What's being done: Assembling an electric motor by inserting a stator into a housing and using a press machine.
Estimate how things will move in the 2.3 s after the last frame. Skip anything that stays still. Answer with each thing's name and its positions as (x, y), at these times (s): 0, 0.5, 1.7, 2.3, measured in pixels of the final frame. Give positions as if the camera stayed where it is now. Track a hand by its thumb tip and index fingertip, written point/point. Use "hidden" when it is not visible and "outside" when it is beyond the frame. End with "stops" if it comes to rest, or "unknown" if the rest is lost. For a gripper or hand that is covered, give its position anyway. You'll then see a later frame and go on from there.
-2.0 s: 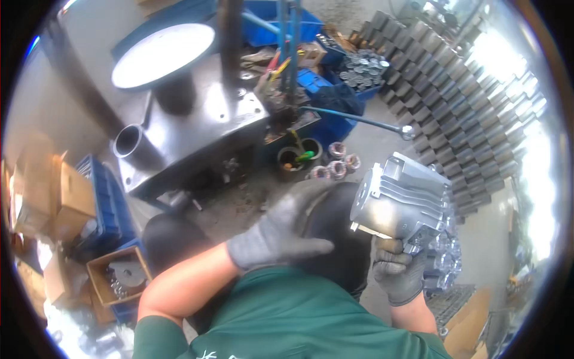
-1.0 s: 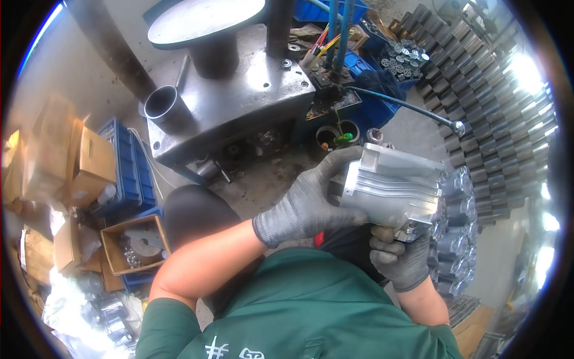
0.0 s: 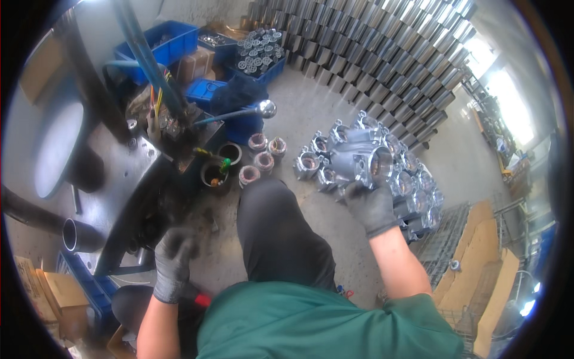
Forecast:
finned aluminium motor housing: (361, 164) (351, 171) (347, 173) hidden
left hand: (192, 238)/(191, 234) (209, 249)/(209, 247) (202, 263)/(197, 255) (181, 204)/(167, 182)
right hand: (372, 168)/(364, 165) (373, 166)/(368, 167) (245, 178)/(246, 184) (197, 157)/(194, 167)

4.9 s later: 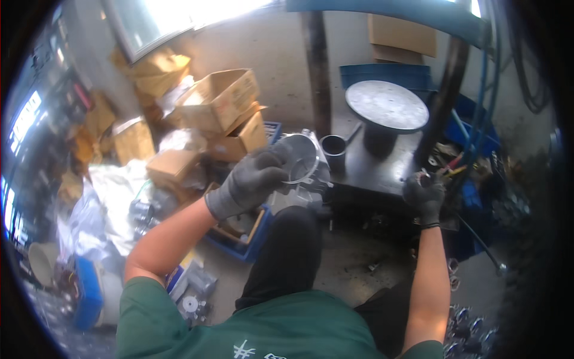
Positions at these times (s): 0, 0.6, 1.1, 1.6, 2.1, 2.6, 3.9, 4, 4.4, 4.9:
copper-wound stator: (423, 180) (451, 199) (451, 197) (449, 178) (427, 169) (425, 169) (419, 186) (423, 169) (400, 61) (396, 59)
finned aluminium motor housing: (300, 168) (404, 177) (406, 172) (411, 174) (410, 181) (410, 182) (414, 175) (418, 156) (395, 86) (392, 84)
left hand: (280, 183)/(285, 178) (391, 164)/(404, 158) (397, 178)/(389, 146) (416, 183)/(396, 149) (417, 192)/(404, 156) (414, 196)/(406, 156) (405, 203)/(392, 159) (409, 194)/(386, 138) (397, 81)/(372, 61) (370, 93)/(338, 70)
right hand: (417, 177)/(419, 179) (472, 190)/(461, 181) (473, 190)/(457, 180) (461, 165)/(454, 158) (420, 166)/(432, 149) (418, 164)/(425, 149) (436, 186)/(443, 161) (448, 184)/(455, 155) (445, 176)/(446, 164) (477, 205)/(477, 189)

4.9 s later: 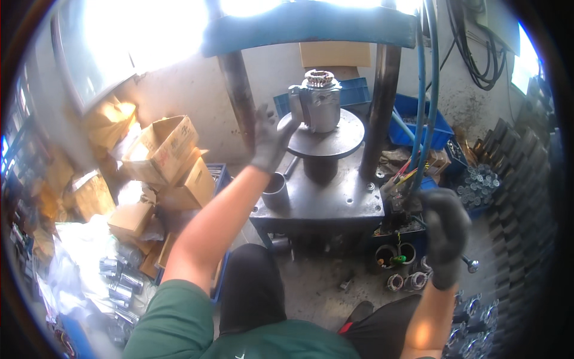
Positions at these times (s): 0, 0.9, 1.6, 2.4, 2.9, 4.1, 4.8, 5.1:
steel pressing sleeve: (275, 191) (275, 191) (275, 191) (269, 172) (305, 66) (318, 68) stops
blue press lever with ball knob: (463, 258) (437, 234) (436, 235) (437, 235) (438, 235) (435, 235) (429, 245) (429, 247)
left hand: (297, 122)/(263, 105) (321, 115)/(339, 83) (307, 129)/(303, 85) (287, 178)/(269, 159) (324, 68)/(317, 58) (334, 83)/(326, 74) (332, 84)/(323, 79) (331, 84)/(318, 78)
right hand: (426, 213)/(422, 199) (454, 261)/(462, 241) (452, 251)/(458, 234) (455, 255)/(457, 252) (449, 261)/(451, 259) (443, 271)/(442, 260) (437, 290)/(437, 283) (436, 293)/(437, 289)

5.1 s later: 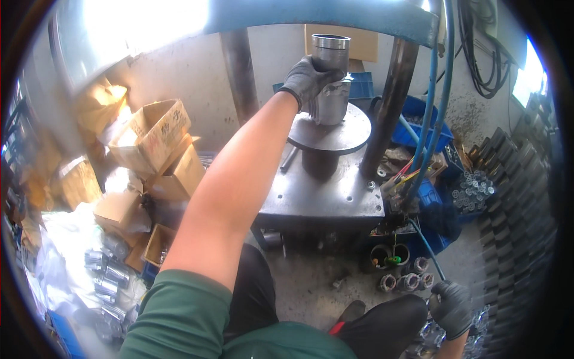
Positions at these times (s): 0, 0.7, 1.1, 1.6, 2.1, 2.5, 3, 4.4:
steel pressing sleeve: (330, 55) (330, 54) (330, 55) (331, 59) (331, 69) stops
left hand: (341, 75)/(326, 68) (340, 68)/(328, 66) (342, 70)/(330, 66) (341, 71)/(329, 67) (335, 86)/(293, 64) (335, 93)/(306, 79) stops

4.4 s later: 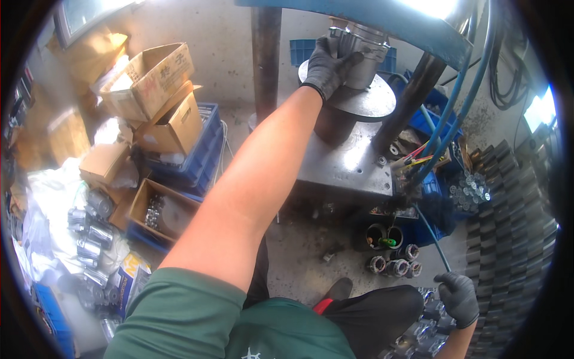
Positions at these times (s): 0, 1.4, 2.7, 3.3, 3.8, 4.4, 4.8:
blue press lever with ball knob: (435, 241) (435, 241) (436, 242) (454, 216) (461, 184) (463, 191) (462, 193)
left hand: (363, 57)/(335, 42) (365, 57)/(337, 45) (363, 58)/(333, 45) (362, 58)/(336, 44) (350, 47)/(321, 22) (365, 46)/(369, 30) (367, 37)/(366, 35)
right hand: (439, 293)/(435, 286) (442, 291)/(437, 285) (444, 290)/(438, 285) (495, 202)/(496, 195) (493, 136)/(497, 135) (486, 141)/(491, 145) (483, 147)/(489, 149)

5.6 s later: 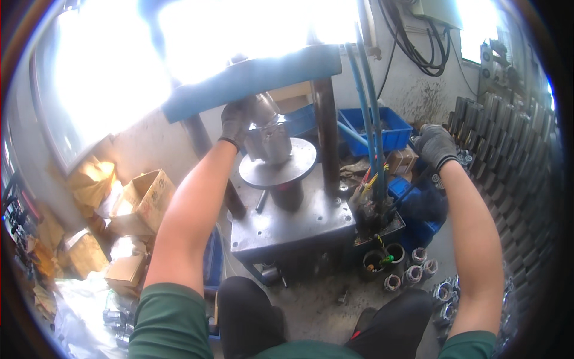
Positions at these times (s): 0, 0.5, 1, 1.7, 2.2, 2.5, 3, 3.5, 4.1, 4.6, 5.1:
finned aluminium motor housing: (272, 144) (272, 144) (272, 144) (278, 138) (280, 156) (352, 254) (449, 304) (459, 296) stops
steel pressing sleeve: (260, 109) (257, 201) (247, 221) stops
blue press lever with ball knob: (411, 188) (417, 192) (414, 223) (419, 226) (424, 228) stops
left hand: (255, 98)/(252, 101) (250, 203)/(246, 201) (249, 220)/(243, 218) (356, 273)/(357, 262) (344, 275)/(343, 264) (330, 289)/(334, 274) (314, 300)/(317, 286) (308, 304)/(310, 293) (305, 306)/(306, 296) (302, 307)/(304, 297) (315, 305)/(315, 294)
right hand: (419, 137)/(424, 137) (433, 146)/(434, 146) (439, 216)/(439, 204) (294, 112)/(300, 130) (311, 158)/(306, 155) (385, 275)/(375, 251) (446, 307)/(445, 302) (456, 294)/(455, 290) (445, 299)/(437, 300) (412, 276)/(408, 280) (411, 288)/(408, 289)

